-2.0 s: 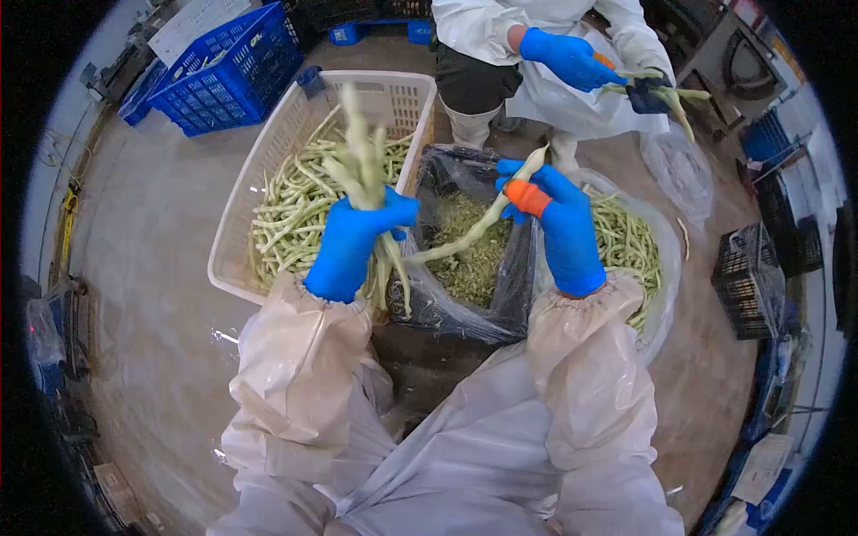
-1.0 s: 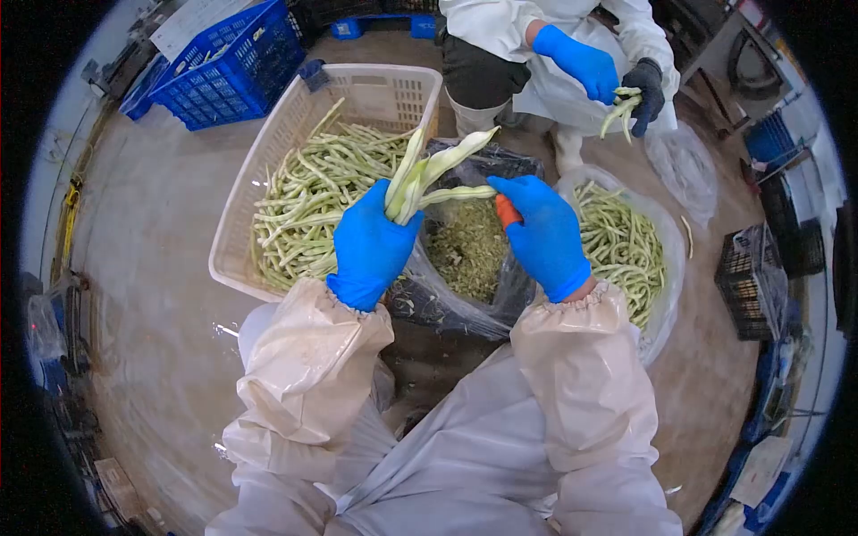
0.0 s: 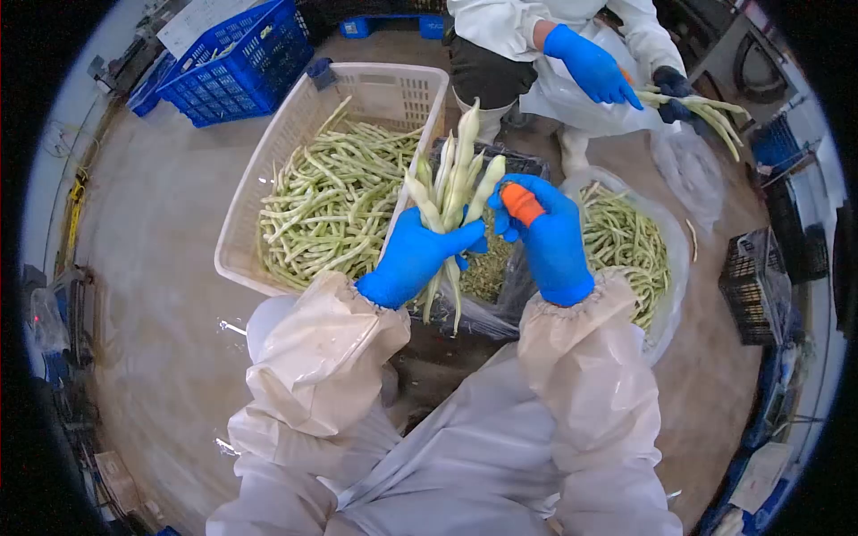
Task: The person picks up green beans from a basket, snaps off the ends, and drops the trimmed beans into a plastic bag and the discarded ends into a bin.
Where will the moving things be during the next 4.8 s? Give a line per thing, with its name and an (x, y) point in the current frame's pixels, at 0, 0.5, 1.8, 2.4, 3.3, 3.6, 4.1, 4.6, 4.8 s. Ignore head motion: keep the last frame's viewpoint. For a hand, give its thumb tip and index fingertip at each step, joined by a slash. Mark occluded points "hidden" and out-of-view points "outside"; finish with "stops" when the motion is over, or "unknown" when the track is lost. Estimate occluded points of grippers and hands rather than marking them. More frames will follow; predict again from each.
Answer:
bunch of pale green beans: (445, 214) (383, 187) (334, 193) (333, 192) (293, 176) (212, 191) (320, 170) (442, 233) (421, 218)
long bumpy pale bean: (476, 208) (406, 163) (378, 156) (476, 138) (390, 157) (282, 152) hidden hidden hidden
left hand: (480, 227)/(478, 212) (408, 165)/(416, 163) (313, 148)/(332, 133) (355, 164)/(361, 165) (291, 137)/(301, 128) (203, 162)/(209, 152) (338, 151)/(356, 136) (478, 245)/(482, 234) (459, 234)/(457, 226)
right hand: (511, 189)/(498, 184) (480, 223)/(473, 214) (479, 206)/(469, 198) (552, 182)/(549, 169) (540, 181)/(537, 170) (622, 171)/(620, 161) (520, 187)/(517, 159) (509, 206)/(499, 179) (509, 213)/(503, 195)

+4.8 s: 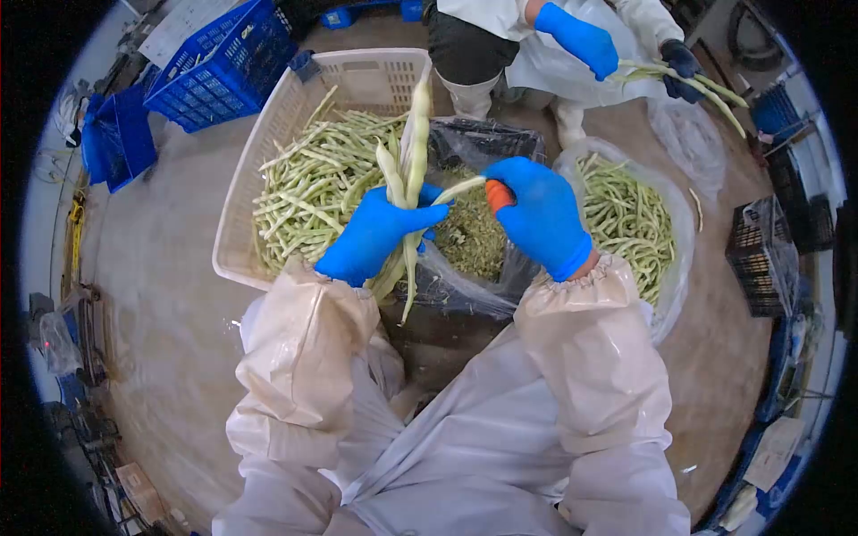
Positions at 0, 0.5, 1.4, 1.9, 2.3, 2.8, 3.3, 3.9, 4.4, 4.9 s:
bunch of pale green beans: (406, 201) (352, 172) (344, 160) (440, 208) (283, 155) (265, 169) (428, 222) (408, 196) (313, 181) (320, 179)
slender green bean: (440, 198) (382, 157) (418, 157) hidden hidden hidden hidden hidden hidden hidden
slender green bean: hidden hidden hidden hidden hidden hidden (452, 213) (448, 197) (353, 159) (377, 156)
left hand: (446, 214)/(445, 206) (365, 145)/(380, 134) (384, 170)/(379, 163) (437, 216)/(441, 193) (330, 139)/(332, 139) (275, 144)/(292, 121) (464, 238)/(475, 221) (450, 209)/(451, 198) (299, 140)/(319, 117) (320, 144)/(344, 126)
right hand: (498, 189)/(490, 171) (487, 211)/(478, 196) (494, 190)/(487, 175) (460, 214)/(453, 204) (454, 205)/(443, 199) (480, 188)/(481, 153) (475, 183)/(466, 173) (489, 178)/(476, 180) (490, 178)/(481, 158) (468, 194)/(459, 188)

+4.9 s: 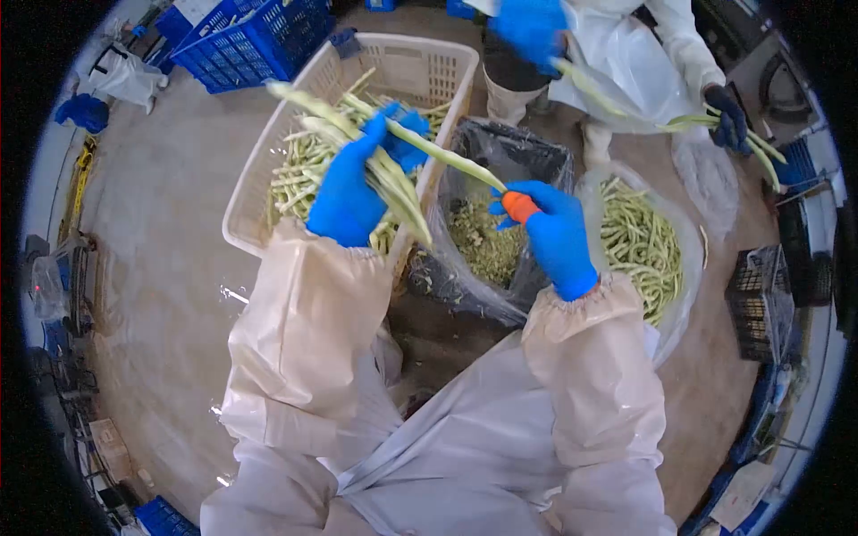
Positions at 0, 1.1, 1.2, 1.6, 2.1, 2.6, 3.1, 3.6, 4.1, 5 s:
bunch of pale green beans: (365, 158) (274, 136) (329, 134) (456, 189) (446, 188) (438, 175) (357, 158) (388, 163) (409, 186) (482, 197)
long bumpy pale bean: hidden hidden hidden (494, 180) (493, 190) (504, 177) (368, 123) (400, 118) (461, 124) hidden
left hand: (374, 122)/(397, 109) (305, 111)/(303, 102) (360, 119)/(374, 112) (488, 214)/(489, 197) (470, 210)/(464, 200) (478, 194)/(479, 192) (358, 110)/(373, 99) (385, 113)/(398, 91) (426, 143)/(449, 141) (499, 204)/(496, 185)
right hand: (513, 200)/(503, 193) (533, 193)/(538, 166) (528, 191)/(531, 163) (574, 170)/(580, 134) (562, 194)/(558, 174) (540, 187)/(529, 181) (516, 231)/(507, 215) (488, 217)/(466, 217) (540, 188)/(529, 183) (525, 213)/(526, 200)

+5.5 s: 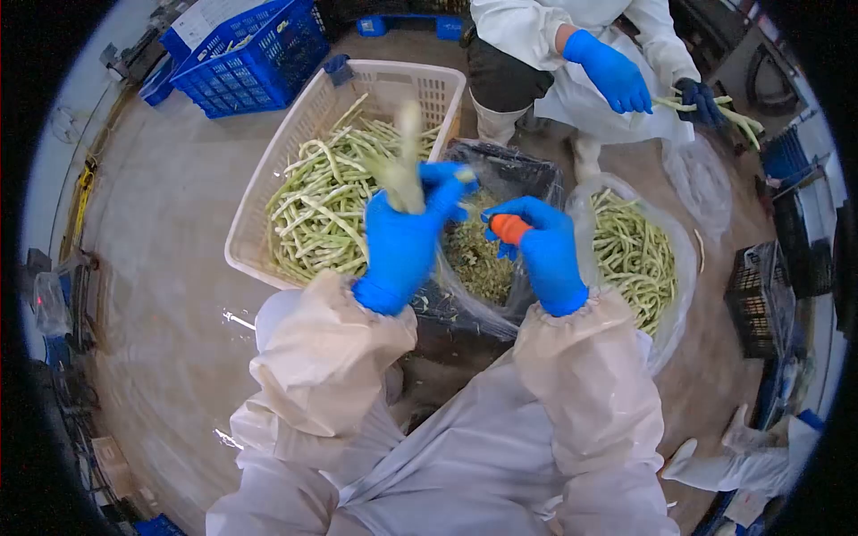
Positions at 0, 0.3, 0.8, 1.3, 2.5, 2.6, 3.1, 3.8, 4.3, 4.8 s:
bunch of pale green beans: (405, 185) (292, 175) (293, 172) (453, 210) (356, 173) (395, 189) (481, 226) (440, 204) (391, 197) (388, 174)
long bumpy pale bean: hidden (369, 157) (344, 152) hidden hidden hidden hidden hidden hidden hidden
smooth pale green bean: hidden hidden hidden hidden hidden hidden hidden (496, 192) (391, 164) (423, 182)
left hand: (461, 177)/(460, 167) (284, 129)/(298, 114) (315, 132)/(322, 115) (505, 226)/(498, 203) (374, 141)/(389, 124) (418, 159)/(434, 147) (497, 249)/(488, 213) (479, 211)/(487, 201) (359, 143)/(377, 119) (422, 173)/(429, 179)
right hand: (506, 220)/(496, 217) (556, 211)/(558, 205) (544, 202)/(550, 177) (522, 217)/(523, 196) (536, 211)/(543, 184) (538, 204)/(543, 179) (540, 209)/(526, 174) (533, 204)/(518, 196) (483, 237)/(471, 220) (502, 229)/(500, 221)

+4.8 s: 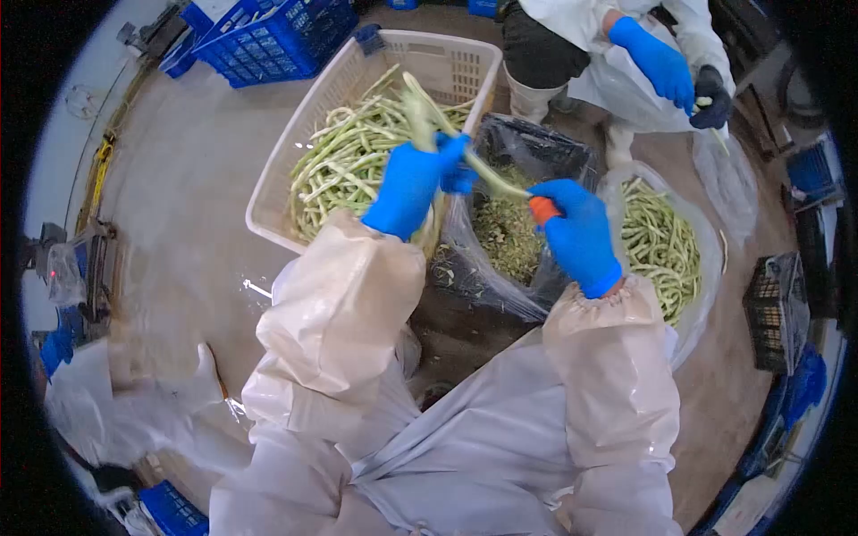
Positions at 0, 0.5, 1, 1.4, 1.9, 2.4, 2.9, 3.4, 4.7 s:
bunch of pale green beans: (424, 139) (514, 185) (355, 131) (384, 123) (494, 210) (401, 116) hidden hidden hidden
left hand: (460, 140)/(466, 148) (520, 199)/(519, 188) (389, 97)/(393, 93) (430, 128)/(429, 126) (520, 196)/(530, 198) (411, 134)/(401, 131) (396, 142)/(399, 131) (386, 142)/(385, 139) (580, 219)/(562, 207)
right hand: (540, 204)/(538, 196) (539, 199)/(535, 192) (547, 194)/(549, 166) (557, 190)/(555, 166) (563, 182)/(562, 162) (565, 192)/(562, 174) (553, 205)/(554, 184) (551, 211)/(550, 188) (599, 193)/(605, 177)

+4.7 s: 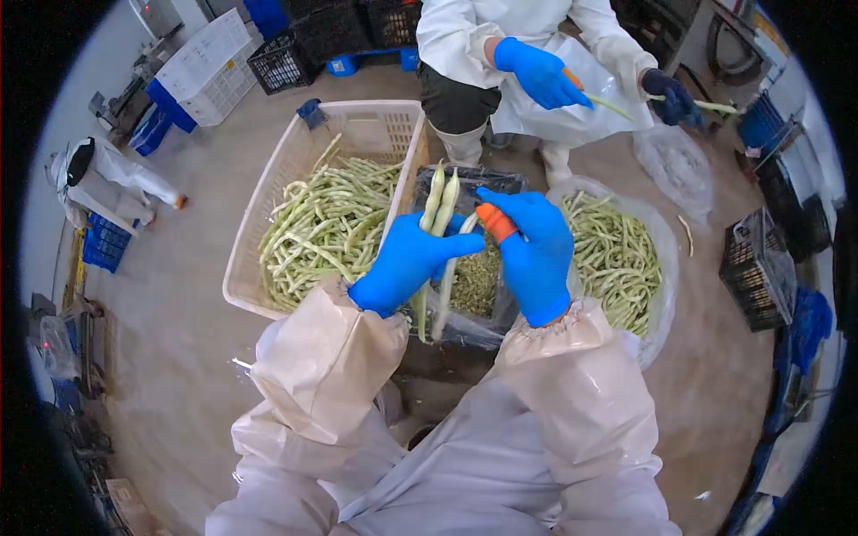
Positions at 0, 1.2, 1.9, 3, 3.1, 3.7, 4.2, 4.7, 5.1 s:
small bunch of green beans: (434, 234) (439, 220) (430, 218) (348, 174) (347, 179) (431, 226) (285, 189) (320, 172) (421, 209)
long pale green bean: hidden hidden (455, 213) (404, 202) (414, 205) (391, 198) (370, 192) hidden hidden
left hand: (477, 243)/(465, 237) (434, 226)/(439, 207) (447, 222)/(453, 215) (365, 175)/(368, 175) (358, 180)/(346, 175) (437, 239)/(434, 231) (307, 157)/(316, 153) (320, 154)/(335, 149) (426, 212)/(425, 198)
right hand: (488, 217)/(491, 201) (477, 213)/(465, 183) (479, 209)/(471, 205) (465, 239)/(470, 241) (473, 237)/(476, 240) (454, 237)/(455, 236) (473, 210)/(466, 208) (483, 211)/(481, 184) (472, 210)/(470, 183)

